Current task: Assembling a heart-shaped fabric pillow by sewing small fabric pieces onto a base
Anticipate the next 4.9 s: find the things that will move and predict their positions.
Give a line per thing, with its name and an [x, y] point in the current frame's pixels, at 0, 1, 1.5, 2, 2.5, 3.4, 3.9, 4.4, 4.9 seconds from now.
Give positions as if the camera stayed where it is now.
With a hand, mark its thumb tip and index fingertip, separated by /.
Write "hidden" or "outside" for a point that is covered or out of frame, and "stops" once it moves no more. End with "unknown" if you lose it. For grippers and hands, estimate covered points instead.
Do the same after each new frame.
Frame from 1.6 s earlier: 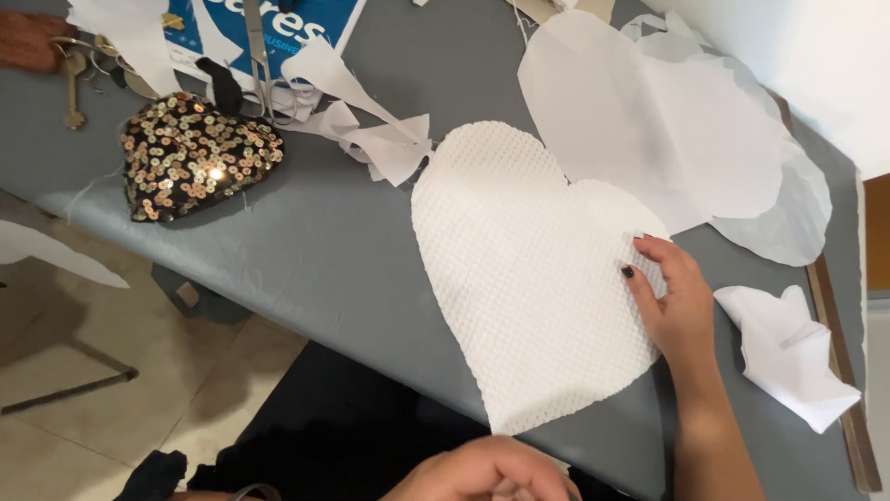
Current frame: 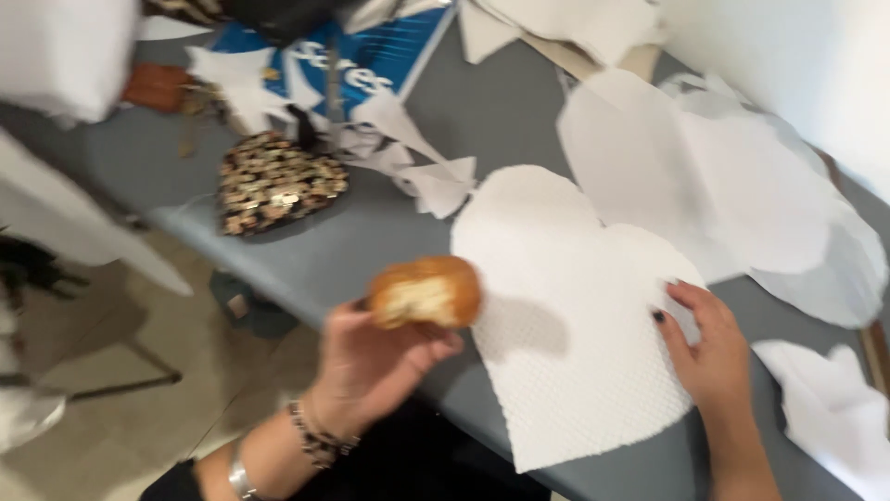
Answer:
bitten glazed donut: [424, 292] hidden hidden hidden [311, 242] [320, 246] [329, 249] [335, 243] [346, 249]
white waffle-textured fabric heart: [570, 317] [570, 317] [570, 317] [577, 313] [578, 320] [600, 323] stops
right hand: [667, 319]/[672, 291] [673, 324]/[674, 296] [668, 326]/[673, 301] [696, 317]/[701, 293] [722, 314]/[725, 318] [748, 322]/[770, 308] [756, 324]/[778, 362] [737, 316]/[759, 349] [738, 310]/[754, 350]

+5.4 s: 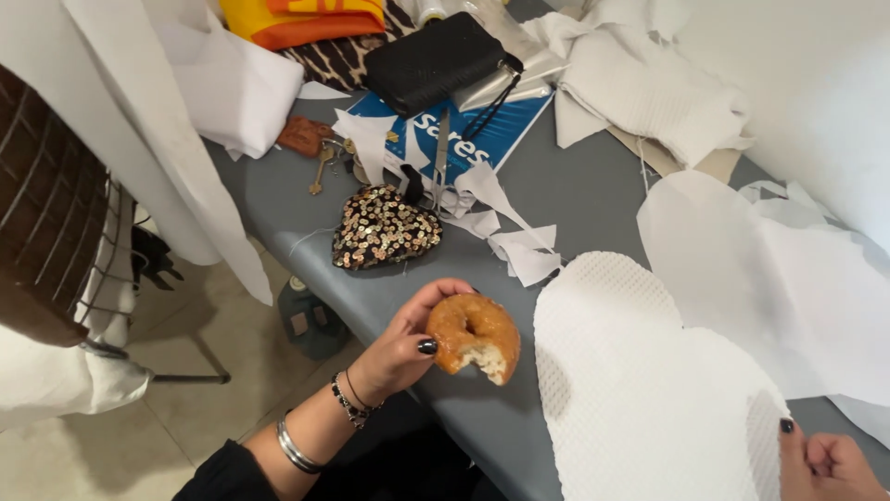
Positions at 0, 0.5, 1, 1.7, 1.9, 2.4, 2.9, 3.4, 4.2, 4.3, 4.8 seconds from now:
bitten glazed donut: [473, 335] [463, 322] [458, 320] [451, 319] [450, 319] [455, 316] [451, 312] [450, 312] [452, 313] [451, 313] [458, 298]
left hand: [439, 344]/[470, 294] [425, 332]/[450, 283] [423, 323]/[445, 283] [421, 330]/[440, 282] [423, 330]/[440, 282] [422, 324]/[442, 279] [418, 318]/[439, 276] [417, 317]/[438, 276] [417, 319]/[437, 279] [416, 317]/[436, 279] [432, 311]/[433, 272]
right hand: [789, 421]/[813, 479] [793, 423]/[808, 473] [793, 429]/[815, 476] [802, 437]/[825, 483] [803, 438]/[826, 483] [802, 432]/[818, 476] [804, 434]/[821, 481] [809, 434]/[825, 483] [806, 434]/[822, 479] [805, 433]/[821, 478] [802, 427]/[817, 475]

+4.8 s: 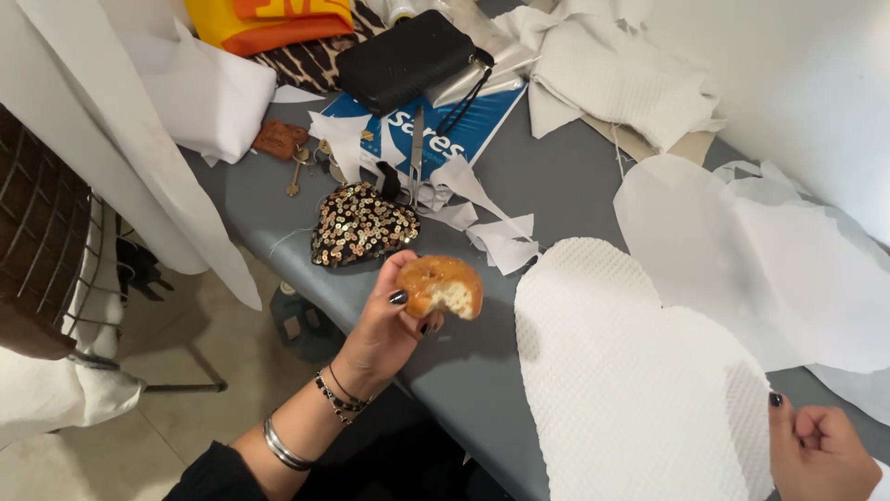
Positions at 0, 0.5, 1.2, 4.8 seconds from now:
bitten glazed donut: [438, 287] [445, 283] [473, 329] [568, 415]
left hand: [412, 301]/[413, 264] [421, 301]/[413, 262] [454, 361]/[440, 295] [505, 402]/[547, 437]

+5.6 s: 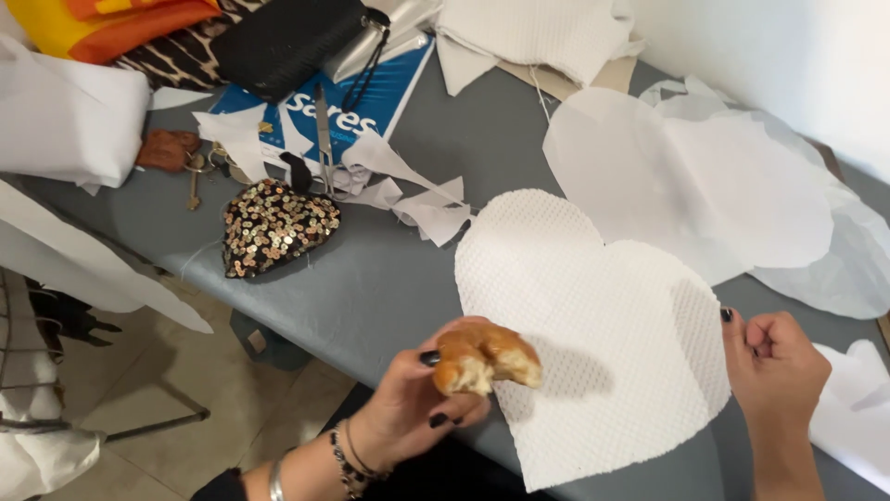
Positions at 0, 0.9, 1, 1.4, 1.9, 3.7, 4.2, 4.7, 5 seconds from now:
bitten glazed donut: [487, 356] [286, 261] [287, 261] [289, 253] [287, 251] [360, 154] [384, 120] [406, 88] [418, 70]
white waffle-textured fabric heart: [587, 337] [579, 344] [572, 344] [579, 321] stops
bunch of white fabric scraps: [417, 199] [417, 199] [417, 199] [417, 199] [442, 176] [477, 108] stops
left hand: [438, 360]/[491, 339] [243, 290]/[302, 262] [244, 289]/[297, 266] [245, 284]/[286, 256] [247, 280]/[280, 252] [349, 166]/[373, 142] unknown
right hand: [735, 315]/[760, 357] [710, 306]/[733, 299] [665, 292]/[667, 291] [365, 256]/[403, 168] [435, 145]/[415, 139] [744, 272]/[750, 262] [698, 274]/[717, 255] [539, 414]/[543, 373] [528, 448]/[518, 409]

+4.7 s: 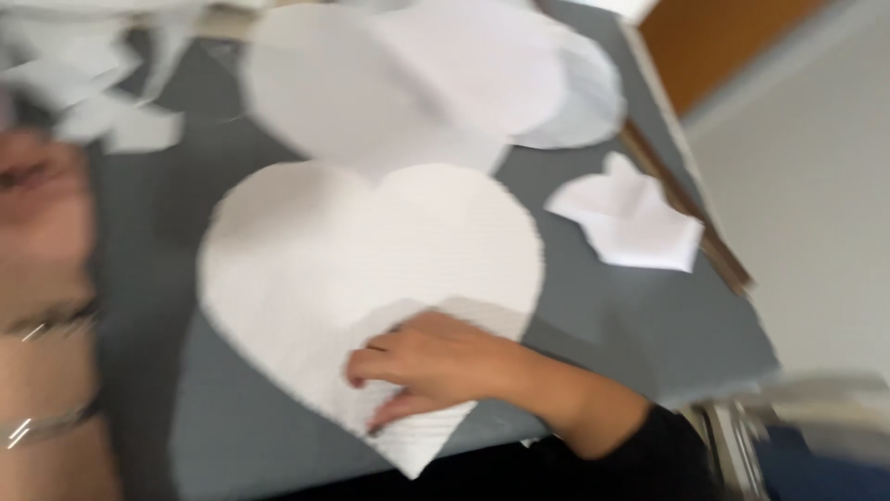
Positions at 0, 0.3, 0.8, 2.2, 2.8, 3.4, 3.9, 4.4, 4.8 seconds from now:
bitten glazed donut: outside outside outside outside outside outside outside outside [38, 52]
white waffle-textured fabric heart: [375, 292] [376, 292] [368, 293] [319, 358] stops
left hand: outside outside outside outside outside outside outside outside [10, 98]/[39, 75]
right hand: [373, 430]/[361, 381] [385, 461]/[357, 431] [385, 441]/[364, 447] [368, 325]/[372, 321] [369, 326]/[373, 322] [372, 327]/[372, 318] [377, 322]/[376, 317] [425, 271]/[429, 271] outside

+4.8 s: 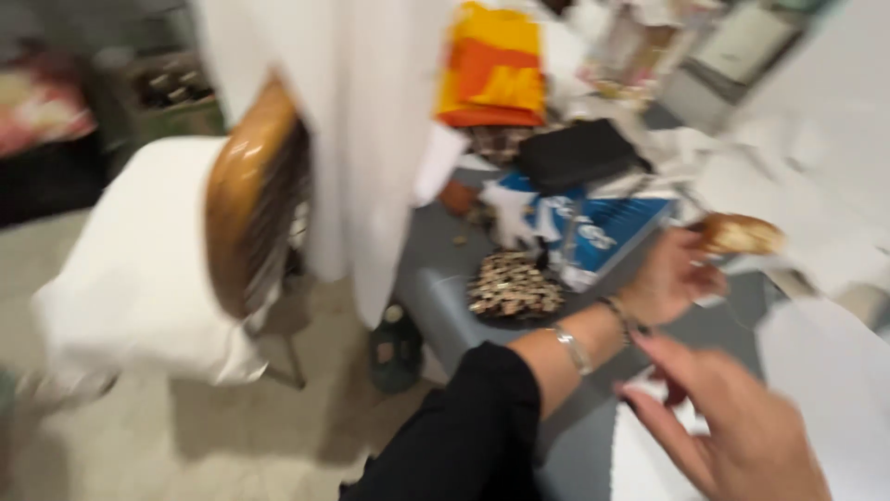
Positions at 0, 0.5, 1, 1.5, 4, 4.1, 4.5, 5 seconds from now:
bitten glazed donut: [738, 235] [722, 214] [728, 230] hidden hidden hidden hidden hidden
white waffle-textured fabric heart: [648, 452] [648, 452] [648, 452] [648, 452] [737, 500] outside outside outside
left hand: [696, 236]/[720, 239] [682, 221]/[687, 223] [690, 223]/[720, 231] [731, 245]/[704, 262] unknown
right hand: [630, 404]/[641, 337] [607, 398]/[622, 346] outside outside outside outside outside outside

